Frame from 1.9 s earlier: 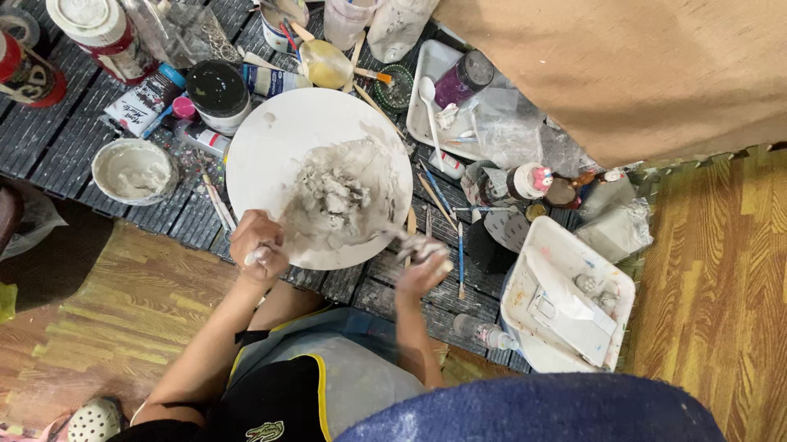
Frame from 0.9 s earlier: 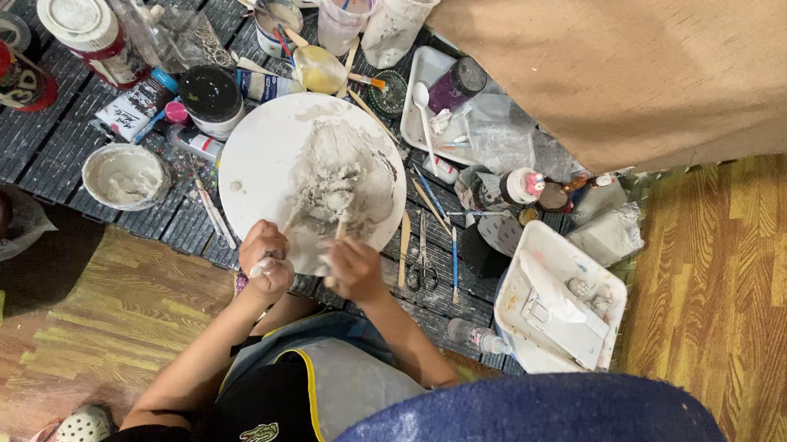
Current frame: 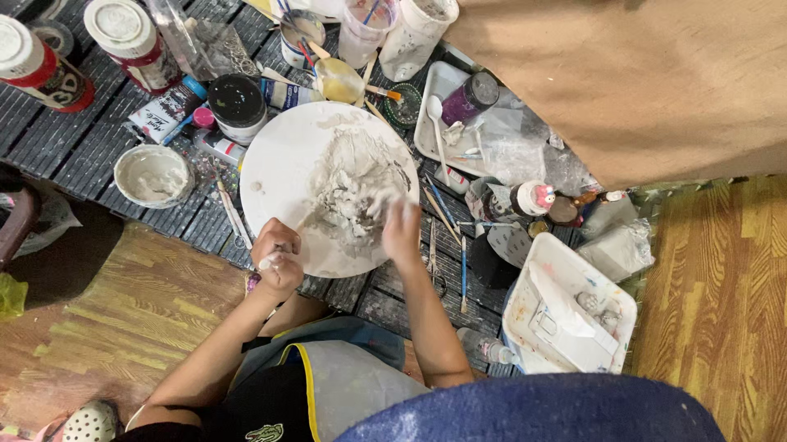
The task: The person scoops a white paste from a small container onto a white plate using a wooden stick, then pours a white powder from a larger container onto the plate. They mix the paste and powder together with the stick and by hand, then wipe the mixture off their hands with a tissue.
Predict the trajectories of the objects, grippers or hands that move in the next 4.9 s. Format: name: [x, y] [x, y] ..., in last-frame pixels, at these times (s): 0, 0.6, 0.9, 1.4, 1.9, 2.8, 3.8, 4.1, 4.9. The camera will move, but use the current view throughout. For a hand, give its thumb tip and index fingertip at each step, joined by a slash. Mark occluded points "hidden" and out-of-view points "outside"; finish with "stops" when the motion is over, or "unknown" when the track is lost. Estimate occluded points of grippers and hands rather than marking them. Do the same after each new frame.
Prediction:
long wooden stick: [304, 219] [301, 219] [294, 215] [291, 212] [291, 208] [291, 206] [317, 211] [316, 207] [282, 204]
wooden mixing stick: [381, 206] [414, 190] [358, 198] [358, 225] [374, 191] [391, 182] [364, 217] [402, 189] [358, 229]
left hand: [273, 253]/[290, 245] [262, 246]/[282, 241] [250, 238]/[272, 235] [244, 232]/[269, 228] [244, 225]/[268, 222] [239, 212]/[264, 213] [308, 209]/[307, 219] [301, 200]/[309, 210] [254, 179]/[273, 201]
right hand: [393, 191]/[377, 204] [452, 185]/[430, 187] [371, 179]/[359, 190] [392, 229]/[372, 243] [393, 181]/[388, 182] [411, 171]/[402, 169] [369, 212]/[360, 209] [422, 178]/[418, 173] [354, 247]/[353, 236]

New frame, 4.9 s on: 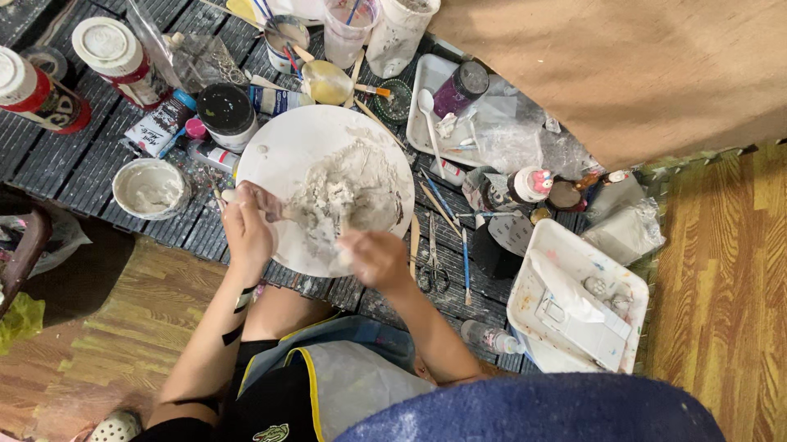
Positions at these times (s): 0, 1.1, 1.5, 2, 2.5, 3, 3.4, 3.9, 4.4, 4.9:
wooden mixing stick: [343, 228] [361, 222] stops
white tissue: hidden hidden hidden hidden hidden hidden [414, 166] [434, 207] [454, 243] [473, 248]
white and pink tissue pack: hidden [298, 1] [298, 1] outside outside outside outside outside outside hidden
left hand: [243, 187]/[264, 207] [227, 206]/[237, 195] [310, 95]/[304, 69] [304, 37]/[297, 25] outside outside [410, 254]/[421, 234] [383, 333]/[401, 305] [424, 253]/[443, 232] [442, 254]/[455, 240]
right hand: [346, 247]/[344, 237] [469, 211]/[424, 178] [405, 197]/[416, 173] [446, 190]/[450, 166] [455, 191]/[451, 169] [460, 192]/[446, 165] [439, 198]/[415, 185] [464, 214]/[446, 198] [431, 270]/[439, 242] [497, 264]/[467, 230]

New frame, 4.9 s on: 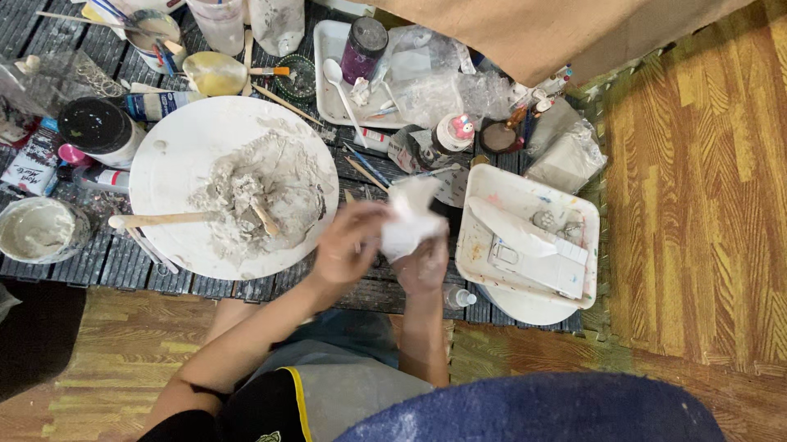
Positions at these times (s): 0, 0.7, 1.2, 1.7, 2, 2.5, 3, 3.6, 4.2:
white tissue: [411, 217] [395, 227] [403, 218] [395, 220] [367, 218] [366, 221] [390, 227] [376, 229] [387, 221]
left hand: [376, 232]/[384, 214] [375, 242]/[384, 227] [382, 260]/[396, 239] [379, 249]/[383, 223] [350, 229]/[348, 214] [374, 256]/[369, 225] [395, 234]/[395, 212] [380, 249]/[379, 232] [377, 235]/[383, 215]
right hand: [442, 226]/[407, 199] [405, 229]/[397, 211] [423, 220]/[411, 209] [424, 225]/[399, 211] [463, 224]/[418, 187] [467, 228]/[434, 192] [446, 237]/[402, 220] [416, 220]/[420, 207] [390, 229]/[394, 217]

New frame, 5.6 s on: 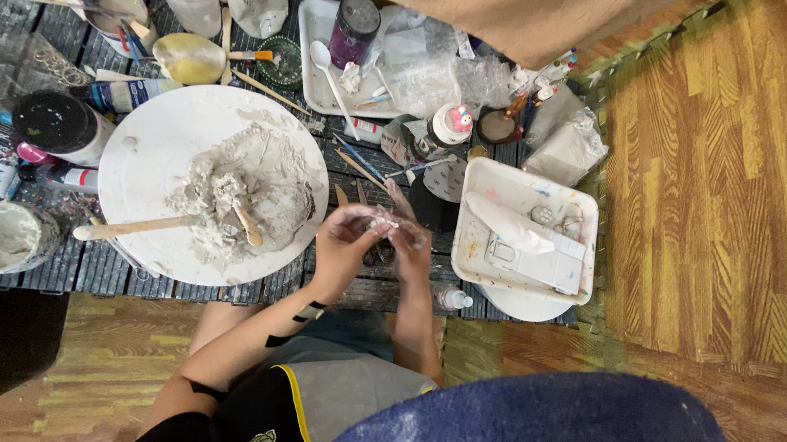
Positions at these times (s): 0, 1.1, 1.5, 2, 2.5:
white tissue: [382, 225] [391, 208] [403, 215] [396, 227] [339, 220]
left hand: [380, 228]/[372, 215] [383, 251]/[383, 220] [355, 276]/[358, 262] [242, 312]/[246, 303] [169, 323]/[171, 312]
right hand: [394, 230]/[386, 219] [389, 212]/[388, 196] [381, 212]/[385, 209] [383, 218]/[382, 213] [333, 225]/[332, 226]

